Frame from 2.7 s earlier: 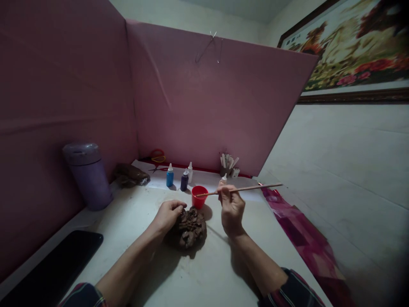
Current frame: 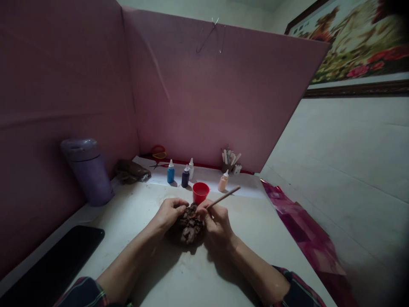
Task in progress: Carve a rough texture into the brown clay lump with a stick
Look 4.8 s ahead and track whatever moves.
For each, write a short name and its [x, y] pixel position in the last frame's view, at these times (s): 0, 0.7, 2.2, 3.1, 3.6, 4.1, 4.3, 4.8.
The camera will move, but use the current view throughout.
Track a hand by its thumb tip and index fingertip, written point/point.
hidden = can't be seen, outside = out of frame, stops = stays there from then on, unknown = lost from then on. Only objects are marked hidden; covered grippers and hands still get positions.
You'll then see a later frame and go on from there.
wooden stick: [217, 201] [241, 200] [222, 203] [230, 199] stops
left hand: [191, 208]/[191, 208] [189, 206]/[191, 206] [169, 211]/[176, 208] [180, 211]/[180, 207] [176, 220]/[175, 218] [170, 227]/[172, 222] [174, 221]/[173, 220] [189, 214]/[188, 214]
right hand: [200, 210]/[198, 217] [221, 200]/[213, 206] [206, 204]/[201, 212] [219, 199]/[213, 206] stops

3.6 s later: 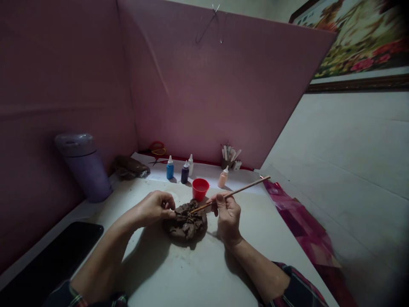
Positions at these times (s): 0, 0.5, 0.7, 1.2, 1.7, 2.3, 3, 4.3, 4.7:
wooden stick: [230, 195] [230, 195] [230, 195] [232, 194] [239, 199] [217, 193] [212, 191] [229, 188] [248, 180]
brown clay lump: [187, 223] [188, 223] [188, 223] [191, 222] [192, 222] [192, 222] [193, 222] [196, 225] [195, 222]
left hand: [176, 216]/[174, 214] [169, 223]/[171, 218] [174, 217]/[172, 215] [189, 210]/[187, 210] [187, 208]/[191, 210] [183, 211]/[184, 213] [182, 210]/[184, 212] [200, 207]/[202, 210] [197, 210]/[197, 217]
right hand: [219, 195]/[213, 201] [218, 194]/[213, 201] [218, 194]/[213, 201] [220, 194]/[214, 201] [223, 202]/[214, 210] [203, 201]/[199, 211] [201, 194]/[200, 203] [212, 193]/[207, 202] [234, 176]/[229, 181]

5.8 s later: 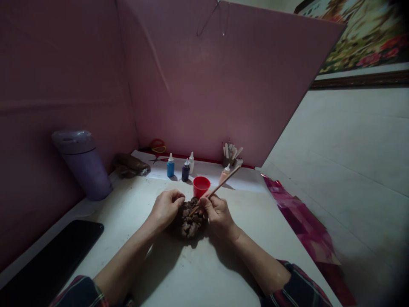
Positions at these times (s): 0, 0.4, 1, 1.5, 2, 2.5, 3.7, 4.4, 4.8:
wooden stick: [216, 189] [233, 190] [220, 199] [233, 198] [226, 206] [221, 203] [218, 193] [223, 179] [223, 193]
right hand: [203, 196]/[201, 206] [219, 191]/[214, 199] [203, 206]/[201, 213] [215, 201]/[211, 209] [208, 211]/[204, 217] [203, 208]/[200, 216] [208, 191]/[207, 204] [210, 181]/[208, 185] [205, 198]/[204, 209]

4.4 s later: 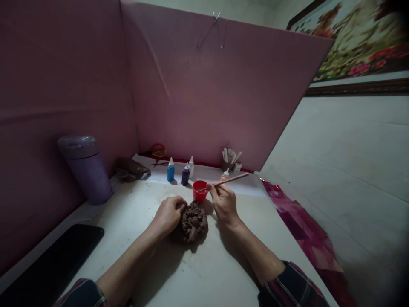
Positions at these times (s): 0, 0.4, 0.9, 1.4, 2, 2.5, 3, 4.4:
wooden stick: [222, 182] [222, 197] [218, 196] [246, 192] [245, 189] [215, 223] [238, 193] [239, 196]
right hand: [209, 184]/[207, 189] [205, 202]/[204, 212] [206, 195]/[206, 208] [228, 190]/[221, 197] [221, 189]/[216, 194] [198, 216]/[198, 226] [218, 196]/[213, 205] [216, 200]/[211, 209]

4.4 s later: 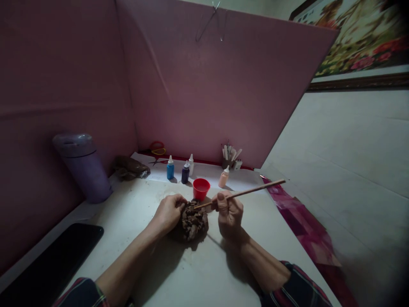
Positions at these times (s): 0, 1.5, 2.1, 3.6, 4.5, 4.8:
wooden stick: [239, 194] [228, 198] [237, 185] [238, 194] stops
right hand: [216, 198]/[211, 207] [213, 199]/[208, 207] [227, 187]/[223, 196] [222, 194]/[216, 202] stops

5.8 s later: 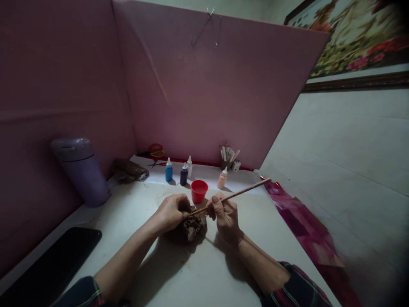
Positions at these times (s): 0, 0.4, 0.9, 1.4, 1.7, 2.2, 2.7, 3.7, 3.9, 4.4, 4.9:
wooden stick: [228, 197] [228, 200] [236, 200] [234, 201] [235, 199] [240, 193] [238, 193] [231, 197] stops
brown clay lump: [190, 228] [191, 226] [189, 227] [189, 227] [188, 226] [174, 221] [169, 207] [183, 220] stops
left hand: [187, 215]/[189, 211] [186, 213]/[190, 207] [190, 209]/[187, 205] [192, 210]/[186, 210] [192, 218]/[188, 203] [177, 210]/[172, 191] [167, 197]/[164, 187] [184, 211]/[182, 193] [182, 210]/[184, 195] stops
right hand: [213, 199]/[208, 211] [212, 202]/[207, 213] [220, 199]/[212, 210] [218, 201]/[210, 212] [222, 199]/[212, 211] [238, 188]/[227, 195] [239, 186]/[228, 193] [223, 194]/[214, 204] stops

